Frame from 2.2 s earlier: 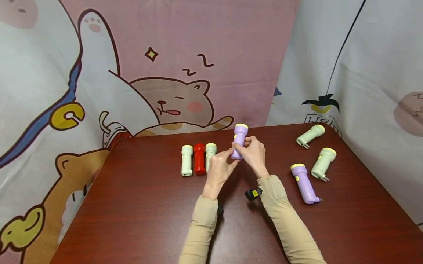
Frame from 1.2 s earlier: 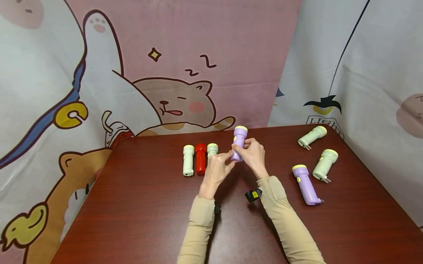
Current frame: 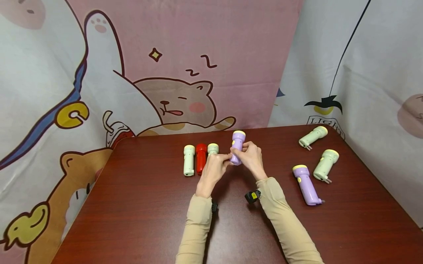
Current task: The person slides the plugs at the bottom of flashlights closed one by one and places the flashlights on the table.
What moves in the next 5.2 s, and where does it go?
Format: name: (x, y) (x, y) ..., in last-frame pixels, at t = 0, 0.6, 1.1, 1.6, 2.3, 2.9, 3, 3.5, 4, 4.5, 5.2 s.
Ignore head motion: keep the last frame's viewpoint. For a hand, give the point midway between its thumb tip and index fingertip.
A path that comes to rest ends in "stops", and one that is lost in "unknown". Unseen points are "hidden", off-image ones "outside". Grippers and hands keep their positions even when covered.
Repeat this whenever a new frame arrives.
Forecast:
purple flashlight: (237, 147) (234, 153) (228, 156) stops
purple flashlight: (306, 185) (306, 185) (306, 185) (306, 185) (306, 185) (306, 185) (306, 185) (306, 185) (303, 184) (303, 183) (292, 172)
left hand: (235, 159) (219, 160) (217, 166) stops
right hand: (240, 148) (237, 153) (230, 157) (227, 159) (229, 158) (264, 158) (274, 161) (308, 176) (308, 188) (307, 186) (295, 172)

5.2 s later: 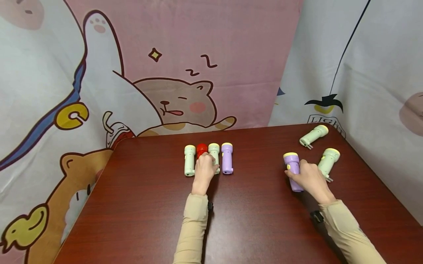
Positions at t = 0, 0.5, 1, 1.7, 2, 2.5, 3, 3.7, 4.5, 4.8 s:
purple flashlight: (293, 172) (283, 164) (270, 158) (255, 154) (251, 153) stops
left hand: (219, 164) (219, 164) (219, 164) (221, 163) (234, 160) (249, 163) (253, 164) (252, 166) stops
right hand: (297, 172) (286, 163) (273, 157) (256, 152) (253, 152) stops

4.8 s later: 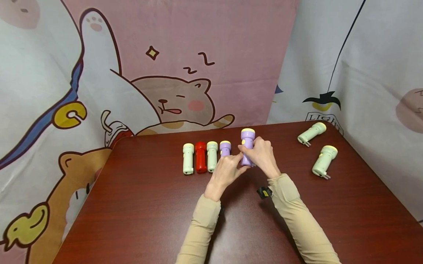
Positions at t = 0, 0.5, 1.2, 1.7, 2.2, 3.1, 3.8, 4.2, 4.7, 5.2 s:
purple flashlight: (247, 147) (247, 147) (246, 149) (246, 149) (246, 149) (243, 151) (241, 153) (239, 155) stops
left hand: (248, 165) (247, 165) (246, 166) (245, 167) (245, 166) (241, 163) (231, 166) stops
right hand: (249, 147) (248, 147) (247, 148) (247, 149) (247, 149) (244, 150) (241, 152) (240, 155) (239, 156) (243, 152)

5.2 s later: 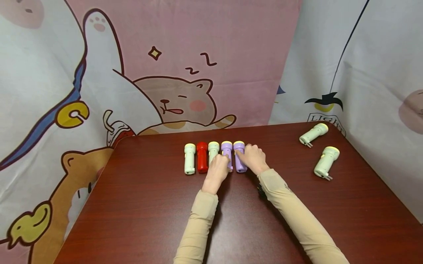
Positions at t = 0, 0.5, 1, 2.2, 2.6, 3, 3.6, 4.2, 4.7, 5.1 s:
pale green flashlight: (327, 161) (327, 161) (327, 161) (324, 162) (316, 158) (299, 153) (281, 150) (269, 149) (261, 148) (258, 149)
left hand: (232, 167) (232, 167) (232, 167) (232, 165) (232, 166) (232, 165) (232, 165) (239, 162) (253, 160) (255, 160)
right hand: (245, 152) (287, 139) (333, 147) (332, 160) (322, 156) (302, 152) (283, 151) (271, 149) (262, 148) (259, 149)

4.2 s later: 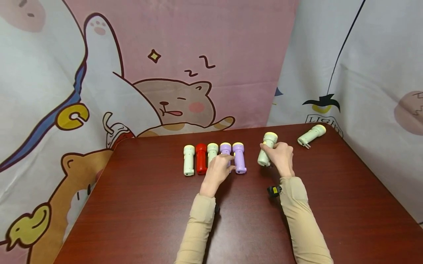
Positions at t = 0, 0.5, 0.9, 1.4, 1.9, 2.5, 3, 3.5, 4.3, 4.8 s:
pale green flashlight: (266, 149) (259, 149) (256, 150) (253, 150) stops
left hand: (237, 163) (252, 160) (254, 160) (254, 162) (252, 162) (251, 163) (250, 163) (249, 162) stops
right hand: (269, 150) (261, 149) (258, 150) (254, 150) stops

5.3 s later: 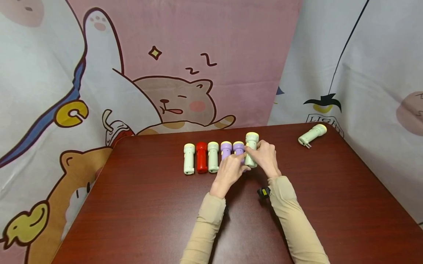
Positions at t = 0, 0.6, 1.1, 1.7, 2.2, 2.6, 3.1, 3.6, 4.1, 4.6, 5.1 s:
pale green flashlight: (313, 134) (313, 134) (313, 134) (313, 134) (313, 134) (312, 134) (311, 134) (311, 134) (313, 133) (309, 129) (295, 126)
left hand: (251, 162) (244, 168) stops
right hand: (253, 149) (256, 153) (254, 157) (260, 154) (305, 132) (323, 130) (318, 136) (317, 136) (319, 135) (312, 130) (300, 127)

